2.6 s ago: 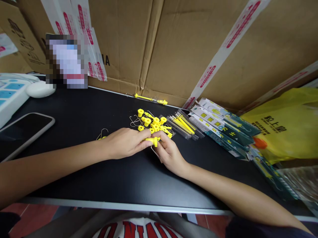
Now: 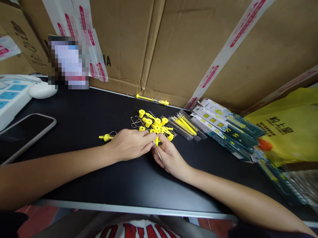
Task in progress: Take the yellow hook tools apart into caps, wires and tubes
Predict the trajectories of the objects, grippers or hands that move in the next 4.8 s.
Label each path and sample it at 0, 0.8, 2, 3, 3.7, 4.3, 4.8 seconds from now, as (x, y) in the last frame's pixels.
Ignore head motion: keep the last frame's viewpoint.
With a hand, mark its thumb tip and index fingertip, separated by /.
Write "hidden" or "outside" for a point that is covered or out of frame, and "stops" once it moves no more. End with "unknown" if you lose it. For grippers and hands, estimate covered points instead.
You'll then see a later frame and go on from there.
right hand: (151, 143)/(154, 146) (150, 148)/(156, 150) (150, 153)/(153, 148) (157, 147)/(155, 138) (158, 142)/(154, 143) (157, 144)/(154, 142) (156, 141)/(152, 139)

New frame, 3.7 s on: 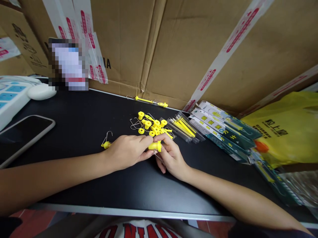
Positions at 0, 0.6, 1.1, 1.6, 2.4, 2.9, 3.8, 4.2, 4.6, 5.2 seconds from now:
yellow cylindrical cap: (156, 146) (154, 147) (154, 144) (151, 135) (151, 142) (151, 144) (154, 143) (157, 141) (165, 123) (158, 116)
bent metal wire: (158, 157) (159, 159) (159, 155) (158, 150) (150, 121) (130, 119) (127, 120) stops
clear plastic tube: hidden hidden hidden hidden (143, 142) (144, 143) (145, 143) (146, 140) (145, 139) (147, 136)
yellow cap with long stem: (106, 145) (106, 144) (105, 143) (104, 139) (104, 137) (104, 137) stops
left hand: (153, 149)/(148, 145) (152, 148)/(147, 145) (150, 147)/(147, 143) (147, 140)/(143, 136) (146, 145)/(141, 140) (145, 146)/(142, 141) (148, 146)/(146, 141) (147, 144)/(146, 138) (147, 142)/(146, 137) (144, 140)/(149, 133)
right hand: (157, 144)/(154, 145) (157, 146)/(153, 144) (156, 143)/(151, 142) (153, 141)/(154, 142) (155, 125)/(157, 123) (136, 119)/(133, 117) (155, 149)/(154, 141) (158, 146)/(159, 140) (166, 126)/(166, 119) (157, 117)/(157, 115)

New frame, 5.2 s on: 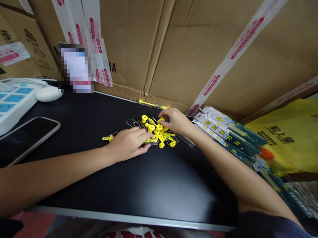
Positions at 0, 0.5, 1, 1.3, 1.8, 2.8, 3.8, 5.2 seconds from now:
clear plastic tube: (151, 140) (152, 142) (153, 145) (154, 148) (156, 145) (155, 150) (154, 145) (158, 137)
flat yellow slotted clip: (154, 140) (156, 143) (156, 145) (157, 147) (160, 145) (158, 150) (155, 145) (163, 136)
metal wire hook: (115, 133) (116, 133) (117, 133) (117, 134) (112, 132) (103, 137) (103, 135) (110, 138)
left hand: (148, 144)/(153, 137) (150, 146)/(153, 140) (151, 148)/(153, 142) (152, 151)/(154, 145) (149, 147)/(153, 142) (150, 151)/(148, 146) (150, 148)/(147, 142) (151, 145)/(153, 133)
right hand: (161, 121)/(160, 119) (167, 142)/(164, 140) (162, 149)/(162, 147) (161, 150)/(161, 147) (165, 149)/(163, 146) (161, 153)/(160, 150) (166, 136)/(165, 133) (178, 132)/(176, 128)

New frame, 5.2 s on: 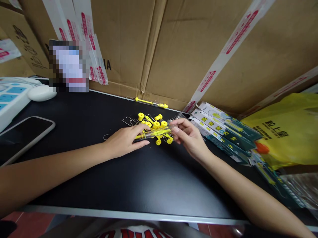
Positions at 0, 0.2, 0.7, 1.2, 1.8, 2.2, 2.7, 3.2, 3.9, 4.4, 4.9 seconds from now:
clear plastic tube: (153, 134) (161, 132) (204, 109) (188, 117) (189, 127) stops
thin yellow rod: (139, 137) (139, 137) (142, 141) (142, 140) (142, 140) (142, 142) (144, 144) (145, 143) (143, 141) (142, 141) hidden
flat yellow slotted clip: (159, 133) (161, 132) hidden hidden hidden (157, 149) (159, 146) (157, 143) (155, 146) stops
left hand: (147, 142)/(149, 131) (147, 142)/(151, 133) (149, 143)/(151, 138) (149, 143)/(151, 140) (149, 142)/(151, 139) (149, 144)/(152, 142) (149, 146)/(151, 145) (149, 147)/(155, 142) (148, 144)/(152, 143) (147, 142)/(150, 142) (146, 143)/(149, 144)
right hand: (174, 128)/(171, 125) (170, 135)/(167, 127) (200, 111)/(193, 113) (188, 120)/(192, 119) (179, 124)/(176, 123) (157, 150)/(158, 152) (158, 151)/(156, 141) (160, 148)/(156, 147) (160, 145)/(160, 155) (156, 150)/(157, 148) (157, 150)/(156, 151)

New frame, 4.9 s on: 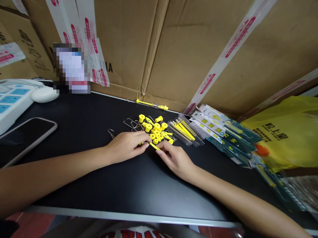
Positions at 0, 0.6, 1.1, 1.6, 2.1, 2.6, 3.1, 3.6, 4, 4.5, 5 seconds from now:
thin yellow rod: hidden hidden hidden hidden hidden (148, 151) hidden hidden hidden (141, 134) (144, 139)
flat yellow slotted clip: (155, 147) (166, 133) hidden hidden hidden hidden hidden hidden hidden hidden hidden
yellow cap with long stem: hidden hidden hidden (133, 139) (151, 136) (156, 131) (153, 134) (153, 135) (153, 138) hidden hidden
metal wire hook: (110, 132) (113, 132) (114, 132) hidden hidden hidden hidden hidden hidden (157, 143) hidden
left hand: (146, 144)/(149, 145) (145, 143)/(147, 145) (147, 142)/(151, 139) (151, 166)/(156, 170) (152, 168)/(159, 169) (151, 146)/(148, 149) (147, 142)/(142, 148) (145, 137)/(140, 147) (146, 137)/(148, 133) (145, 136)/(146, 135) (147, 142)/(148, 141)
right hand: (157, 151)/(157, 152) (166, 137)/(165, 138) (153, 134)/(152, 129) (150, 139)/(150, 152) (152, 140)/(150, 144) (155, 136)/(154, 139) (161, 135)/(162, 129) (157, 135)/(154, 139) (154, 143)/(150, 149) (152, 146)/(152, 149) (161, 134)/(161, 142)

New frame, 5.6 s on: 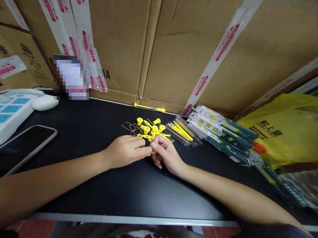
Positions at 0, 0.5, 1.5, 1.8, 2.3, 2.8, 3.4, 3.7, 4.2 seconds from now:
thin yellow rod: (151, 152) (152, 153) (144, 147) (144, 144) (144, 147) (147, 147) (148, 145) (147, 146) (146, 148)
metal wire hook: hidden (156, 151) (150, 141) (149, 140) (151, 144) (151, 145) hidden hidden hidden
left hand: (148, 153)/(145, 153) (147, 150)/(148, 150) (145, 149)/(154, 135) (143, 145)/(151, 133) (143, 147)/(151, 135) (142, 148)/(152, 136) (142, 148)/(152, 138) (143, 147)/(153, 134) (143, 149)/(151, 136)
right hand: (152, 143)/(156, 149) (153, 140)/(155, 140) (147, 150)/(154, 142) (147, 146)/(151, 156) (146, 148)/(149, 161) (146, 150)/(149, 164) (147, 147)/(148, 164) (147, 148)/(148, 163) (146, 151)/(147, 165)

